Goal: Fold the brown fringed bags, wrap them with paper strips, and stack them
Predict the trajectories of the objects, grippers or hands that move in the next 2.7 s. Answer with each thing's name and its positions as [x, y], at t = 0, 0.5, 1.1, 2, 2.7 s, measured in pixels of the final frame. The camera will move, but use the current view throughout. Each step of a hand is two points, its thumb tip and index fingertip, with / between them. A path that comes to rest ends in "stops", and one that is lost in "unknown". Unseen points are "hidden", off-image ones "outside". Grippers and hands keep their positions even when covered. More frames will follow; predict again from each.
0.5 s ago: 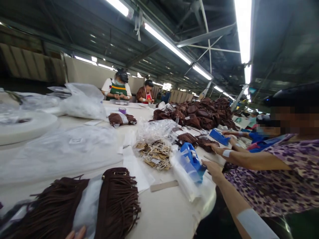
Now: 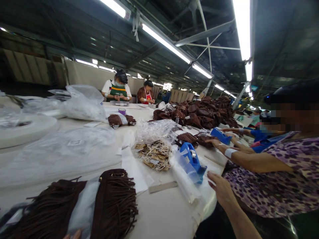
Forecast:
brown fringed bag with white paper band: hidden [72, 225] [72, 227] [76, 226] [64, 226]
right hand: [207, 168]/[205, 172] [194, 184]/[195, 183] [74, 227]/[81, 230] [86, 223]/[89, 204] outside

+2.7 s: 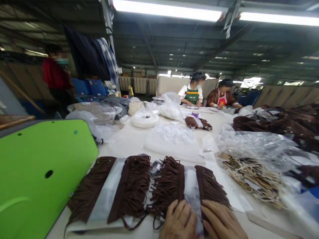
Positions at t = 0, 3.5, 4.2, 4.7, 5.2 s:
brown fringed bag with white paper band: [189, 194] [218, 174] [216, 186] stops
brown cardboard hang tag with string: hidden [223, 176] [212, 191] [215, 193] [210, 192]
left hand: [194, 224]/[196, 215] [211, 188]/[210, 177] [193, 177]/[191, 180] [195, 179]/[194, 180] [193, 166]/[188, 174]
right hand: [206, 225]/[199, 214] [231, 181]/[223, 184] [216, 195]/[216, 208] [218, 199]/[216, 211] [214, 196]/[207, 191]

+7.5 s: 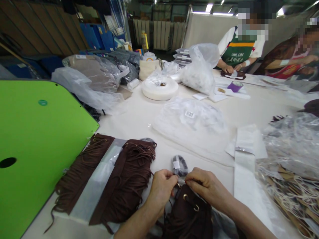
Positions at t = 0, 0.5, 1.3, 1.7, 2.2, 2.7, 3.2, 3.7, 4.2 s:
brown fringed bag with white paper band: [197, 218] [195, 215] [194, 215] [192, 215] [192, 215] [190, 213] [184, 215] [185, 214] [185, 212]
right hand: [190, 182]/[186, 187] [187, 179]/[185, 185] [184, 181]/[180, 188] [181, 181]/[177, 190] [182, 180]/[178, 186] [177, 183]/[176, 190] [178, 185]/[178, 195] [180, 183]/[181, 191] [174, 186]/[174, 194]

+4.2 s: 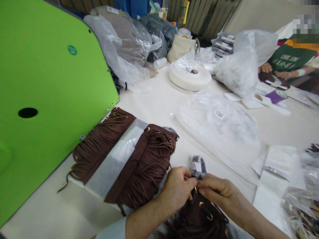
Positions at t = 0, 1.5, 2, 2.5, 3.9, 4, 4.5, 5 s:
brown fringed bag with white paper band: [207, 221] [216, 212] [210, 207] [208, 207] [204, 211] stops
left hand: [194, 180]/[195, 182] [196, 176]/[192, 183] [194, 175]/[190, 182] [194, 176]/[191, 183] [191, 186]/[191, 183] [189, 186]/[190, 183] [189, 185]/[190, 182] [189, 190]/[194, 191]
right hand: [198, 189]/[194, 197] [215, 184]/[208, 190] [207, 177]/[202, 186] [202, 179]/[202, 187] [195, 181]/[194, 190] [196, 182]/[193, 190] [198, 188]/[194, 189] [194, 184]/[193, 189]

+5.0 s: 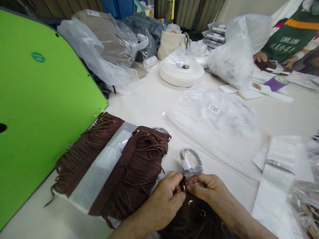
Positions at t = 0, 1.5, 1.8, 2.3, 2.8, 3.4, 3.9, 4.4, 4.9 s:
brown fringed bag with white paper band: [198, 219] [198, 220] [199, 221] [200, 224] [200, 220] [201, 226] [213, 229] [213, 234] [199, 222]
left hand: [183, 194]/[187, 195] [186, 205]/[199, 195] [185, 204]/[195, 187] [186, 204]/[187, 186] [190, 206]/[188, 192] [186, 197]/[189, 194] [189, 196]/[189, 192] [189, 198]/[188, 194] [188, 203]/[190, 192]
right hand: [186, 187]/[187, 192] [189, 197]/[192, 192] [188, 198]/[188, 191] [191, 197]/[190, 194] [191, 198]/[191, 194] [188, 191]/[183, 195] [193, 193]/[186, 200] [193, 202]/[187, 215] [193, 198]/[190, 203]

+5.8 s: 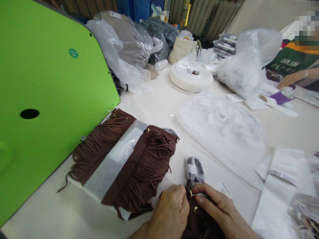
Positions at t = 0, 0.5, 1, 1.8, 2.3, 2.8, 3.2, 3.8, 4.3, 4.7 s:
brown fringed bag with white paper band: [202, 226] [200, 228] [197, 226] [195, 226] [200, 233] stops
brown cardboard hang tag with string: hidden hidden [230, 208] [231, 208] hidden hidden hidden hidden [219, 221] [210, 237]
left hand: [181, 195]/[186, 205] [179, 197]/[184, 207] [176, 200]/[182, 208] [185, 197]/[180, 208] [177, 203]/[174, 219] [183, 199]/[177, 203] [176, 199]/[177, 196] [180, 201]/[184, 208] [194, 222]/[185, 221] [186, 212]/[182, 219]
right hand: [196, 196]/[191, 198] [192, 196]/[188, 197] [187, 190]/[185, 198] [186, 192]/[185, 199] [196, 197]/[192, 197] [198, 200]/[191, 203] [193, 199]/[186, 207] [195, 199]/[188, 206] [206, 204]/[196, 198] [214, 238]/[202, 211]

